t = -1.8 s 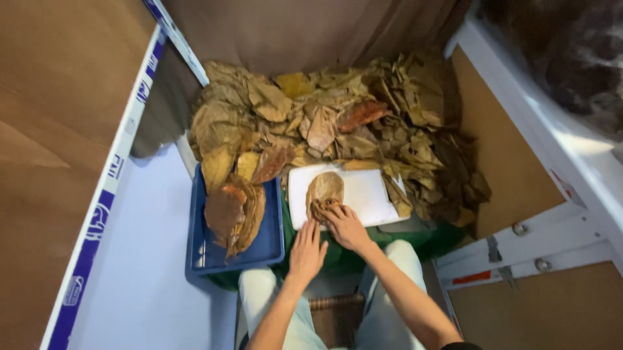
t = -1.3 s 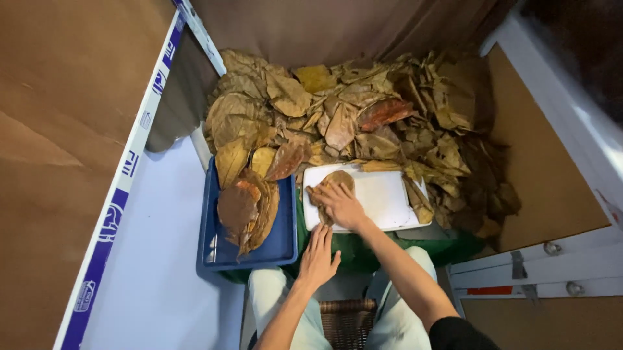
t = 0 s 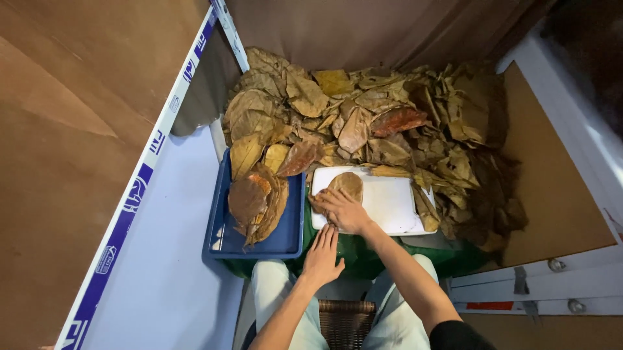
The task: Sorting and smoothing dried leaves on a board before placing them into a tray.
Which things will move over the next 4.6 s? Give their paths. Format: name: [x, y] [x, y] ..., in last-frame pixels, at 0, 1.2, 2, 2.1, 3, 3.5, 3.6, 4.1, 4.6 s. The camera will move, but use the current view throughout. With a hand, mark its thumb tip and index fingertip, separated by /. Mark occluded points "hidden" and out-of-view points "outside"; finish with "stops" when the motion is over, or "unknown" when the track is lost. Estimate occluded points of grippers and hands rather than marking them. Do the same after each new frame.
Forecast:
tan oval dried leaf: [344, 192] [342, 198] [357, 192] [351, 197] [348, 192] [342, 194] [342, 195] [340, 197] [349, 194]
crumpled orange-brown rag: [324, 201] [400, 209] [400, 209] [400, 209] [356, 205] [343, 184] [342, 177] [341, 183] [353, 209]
left hand: [342, 259]/[336, 232] [344, 218]/[330, 197] [349, 213]/[354, 209] [348, 230]/[353, 220] [354, 242]/[348, 225] [353, 239]/[346, 226] [354, 238]/[346, 226] [358, 240]/[349, 221] [344, 235]/[349, 225]
right hand: [328, 211]/[314, 203] [354, 192]/[338, 174] [363, 180]/[360, 178] [359, 196]/[365, 184] [355, 205]/[350, 190] [342, 193]/[334, 179] [339, 187]/[334, 173] [342, 193]/[333, 179] [354, 223]/[346, 211]

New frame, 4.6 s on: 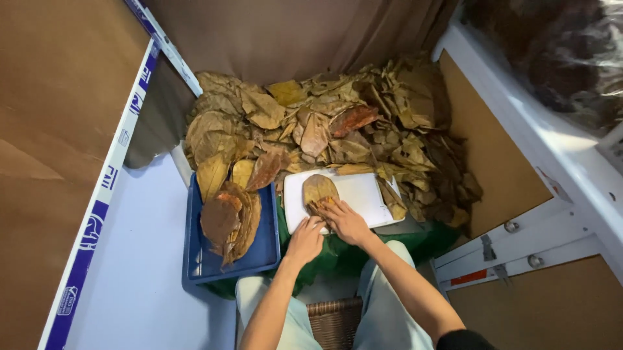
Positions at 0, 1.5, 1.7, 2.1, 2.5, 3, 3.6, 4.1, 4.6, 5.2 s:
tan oval dried leaf: [319, 194] [326, 196] [325, 197] [321, 203] [320, 202] [329, 210] [327, 209] [329, 210] [322, 198] [323, 195]
crumpled orange-brown rag: [325, 208] [326, 211] [328, 210] [325, 191] [323, 176] [345, 201] [319, 200] [363, 190] [324, 207] [314, 204]
left hand: [321, 235]/[324, 224] [328, 232]/[310, 206] [330, 231]/[305, 203] [330, 233]/[308, 204] [327, 230]/[321, 210] [313, 233]/[318, 220] [326, 243]/[314, 224] [327, 243]/[315, 223] [316, 246]/[317, 233] [315, 241]/[315, 232]
right hand: [328, 221]/[319, 211] [332, 232]/[322, 220] [334, 227]/[322, 217] [330, 204]/[318, 194] [329, 185]/[322, 175] [347, 205]/[342, 195] [326, 209]/[313, 199] [361, 195]/[357, 180] [318, 224]/[318, 205] [315, 212]/[306, 198]

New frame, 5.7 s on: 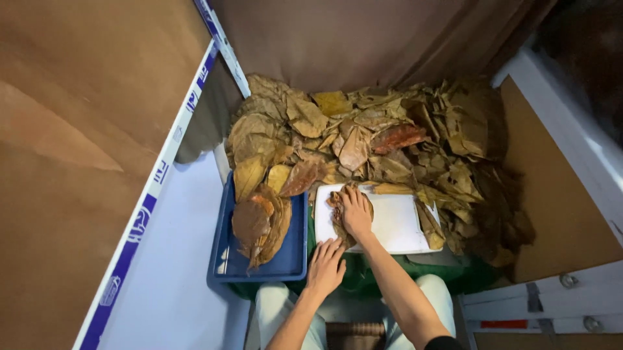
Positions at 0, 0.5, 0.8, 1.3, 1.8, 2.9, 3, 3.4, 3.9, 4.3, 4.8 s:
crumpled orange-brown rag: [342, 201] [345, 218] [360, 239] [369, 237] [354, 242] [337, 204] [338, 205] [343, 226] [350, 250] [365, 258] [353, 235]
left hand: [344, 260]/[344, 247] [344, 266]/[343, 245] [343, 268]/[343, 249] [347, 263]/[349, 253] [340, 259]/[347, 253] [340, 257]/[343, 255] [341, 255]/[344, 254] [336, 254]/[342, 251] [333, 237]/[344, 223] [348, 254]/[348, 236] [352, 254]/[339, 233]
right hand: [341, 204]/[340, 192] [339, 233]/[342, 214] [360, 252]/[360, 242] [373, 233]/[383, 219] [359, 253]/[354, 244] [337, 210]/[336, 193] [332, 212]/[335, 196] [342, 233]/[337, 219] [350, 261]/[344, 250] [367, 258]/[364, 250] [357, 243]/[349, 231]

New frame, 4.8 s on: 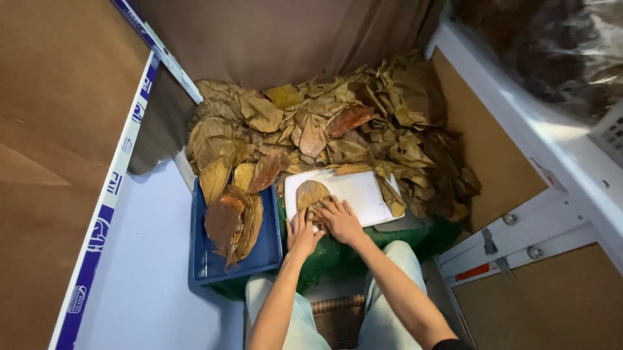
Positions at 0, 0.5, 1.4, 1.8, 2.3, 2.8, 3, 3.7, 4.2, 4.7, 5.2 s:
tan oval dried leaf: [312, 198] [312, 201] [310, 199] [314, 201] [314, 206] [321, 202] [320, 201] [316, 204] [320, 203] [300, 197] [286, 222]
crumpled orange-brown rag: [321, 213] [314, 194] [306, 201] [320, 221] [341, 243] [324, 222] [329, 210] [327, 183] [356, 199] stops
left hand: [323, 231]/[310, 214] [325, 229]/[306, 209] [323, 231]/[298, 201] [331, 240]/[315, 207] [329, 228]/[320, 215] [326, 242]/[306, 210] [330, 236]/[313, 211] [332, 237]/[322, 218] [320, 225]/[317, 218] [296, 221]/[292, 220] [278, 228]/[277, 225]
right hand: [325, 220]/[317, 210] [315, 207]/[307, 195] [307, 213]/[299, 200] [323, 231]/[314, 223] [343, 252]/[341, 246] [324, 229]/[317, 217] [333, 215]/[325, 206] [334, 187]/[328, 176] [353, 210]/[353, 198] [316, 210]/[316, 203] [298, 228]/[298, 210]

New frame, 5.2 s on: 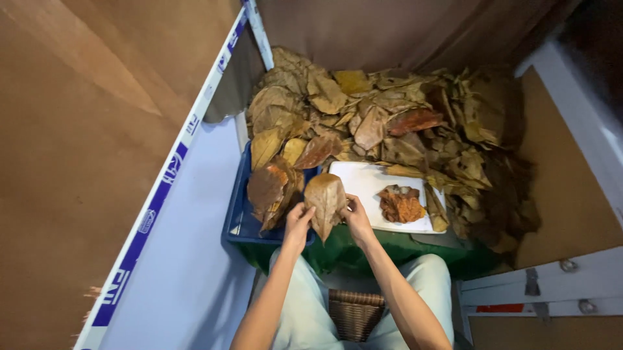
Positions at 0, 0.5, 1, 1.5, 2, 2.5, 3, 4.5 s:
tan oval dried leaf: [325, 202] [271, 186] [275, 183] [273, 182] [268, 187] stops
crumpled orange-brown rag: [401, 204] [401, 204] [401, 204] [401, 204] [397, 195] [388, 192] [387, 201] [387, 201]
pale pinkish dried leaf: [371, 128] [371, 128] [371, 128] [371, 128] [371, 128] [371, 128] [367, 119] [356, 87]
left hand: [316, 207]/[315, 203] [256, 192]/[244, 180] [267, 206]/[272, 188] [267, 206]/[276, 186] [315, 176]/[321, 167] [367, 210]/[371, 194] [370, 204]/[372, 189] [366, 203]/[370, 191]
right hand: [338, 211]/[340, 194] [288, 186]/[293, 170] [279, 212]/[276, 203] [329, 211]/[324, 202] [382, 203]/[378, 187] [377, 204]/[380, 192] [353, 110]/[358, 107] [340, 96]/[343, 96]

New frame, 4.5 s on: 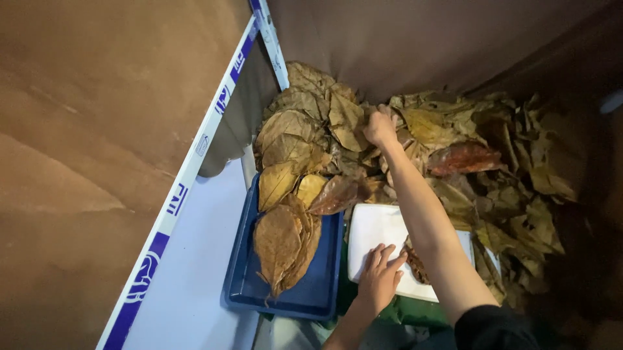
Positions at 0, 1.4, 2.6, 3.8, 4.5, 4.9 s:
crumpled orange-brown rag: [417, 261] [417, 261] [401, 254] [381, 216] [367, 242] [378, 258]
small brown dried leaf: hidden [504, 202] [397, 251] [382, 256] [383, 249] [390, 249]
left hand: [400, 272]/[405, 258] [414, 247]/[411, 228] [392, 293]/[389, 276] [393, 316]/[385, 290] [383, 277]/[382, 266] [390, 240]/[386, 231]
right hand: [368, 130]/[372, 129] [523, 174]/[516, 183] [419, 274]/[421, 250] [386, 222]/[385, 211] [373, 270]/[372, 241] [378, 270]/[377, 256]

